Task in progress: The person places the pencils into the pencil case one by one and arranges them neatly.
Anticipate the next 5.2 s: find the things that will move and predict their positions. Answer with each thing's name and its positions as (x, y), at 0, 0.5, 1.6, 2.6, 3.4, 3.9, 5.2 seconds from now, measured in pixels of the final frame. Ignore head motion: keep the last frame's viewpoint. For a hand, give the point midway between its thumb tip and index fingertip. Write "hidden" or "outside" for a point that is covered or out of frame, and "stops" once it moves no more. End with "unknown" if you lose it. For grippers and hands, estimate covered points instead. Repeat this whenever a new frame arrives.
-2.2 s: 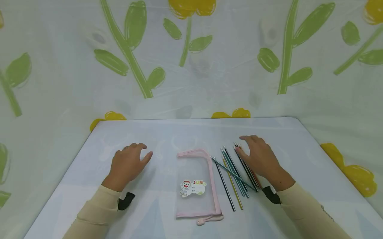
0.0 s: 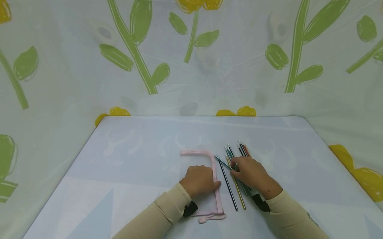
teal striped pencil: (235, 171) (234, 171) (231, 161) (233, 160) (223, 158) (218, 158) (210, 166)
left hand: (212, 186) (210, 186) (203, 185) (202, 189) (202, 188) (204, 188) (206, 182)
right hand: (230, 172) (231, 173) (231, 165) (233, 154) (224, 147) (219, 148) (211, 155)

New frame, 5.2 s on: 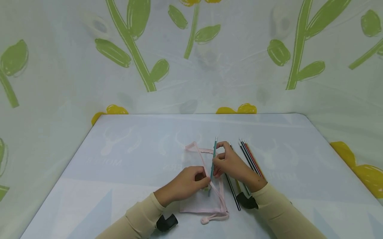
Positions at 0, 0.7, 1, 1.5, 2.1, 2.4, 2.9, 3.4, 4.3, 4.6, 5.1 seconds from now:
teal striped pencil: (212, 166) (211, 171) (210, 173) (210, 176) (210, 179) (210, 179) (209, 180) (206, 181) (204, 179) stops
right hand: (213, 154) (211, 156) (210, 156) (209, 158) (208, 168) (208, 169) (206, 172) (206, 171) (220, 163) stops

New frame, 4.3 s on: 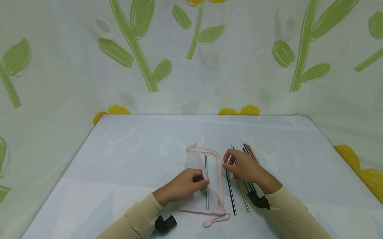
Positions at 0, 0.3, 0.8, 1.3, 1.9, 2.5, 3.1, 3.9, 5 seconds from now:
black striped pencil: (230, 187) (230, 187) (230, 187) (230, 187) (230, 187) (232, 184) (230, 177) (229, 172) (228, 165)
left hand: (207, 185) (207, 185) (207, 183) (207, 179) (207, 181) (207, 181) (206, 181) (206, 182) (205, 177)
right hand: (223, 165) (223, 168) (223, 168) (223, 169) (222, 168) (224, 165) (224, 157) (225, 151) (230, 145)

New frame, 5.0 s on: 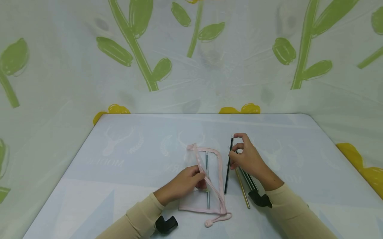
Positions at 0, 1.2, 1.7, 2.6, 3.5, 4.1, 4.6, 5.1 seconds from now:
black striped pencil: (229, 165) (222, 165) (220, 169) (217, 175) (212, 179) stops
right hand: (231, 145) (224, 146) (222, 149) (216, 154) (210, 159) (209, 161) stops

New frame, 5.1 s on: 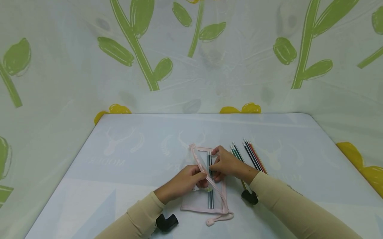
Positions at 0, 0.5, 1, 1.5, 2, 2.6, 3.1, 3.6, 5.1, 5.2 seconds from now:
right hand: (210, 162) (211, 160) (219, 157) (225, 157) (228, 160) (230, 160) (229, 161) (229, 162) stops

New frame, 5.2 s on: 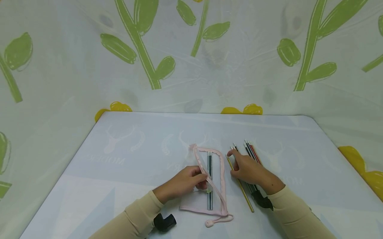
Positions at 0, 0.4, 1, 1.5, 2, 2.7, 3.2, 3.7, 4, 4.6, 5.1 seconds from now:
yellow pencil: (240, 183) (240, 183) (237, 179) (235, 178) (233, 173) (232, 166) (227, 166) (221, 168) (219, 169) (217, 173) (217, 176)
right hand: (228, 165) (229, 164) (228, 157) (228, 155) (231, 151) (232, 144) (228, 143) (221, 146) (220, 147) (217, 151) (215, 154)

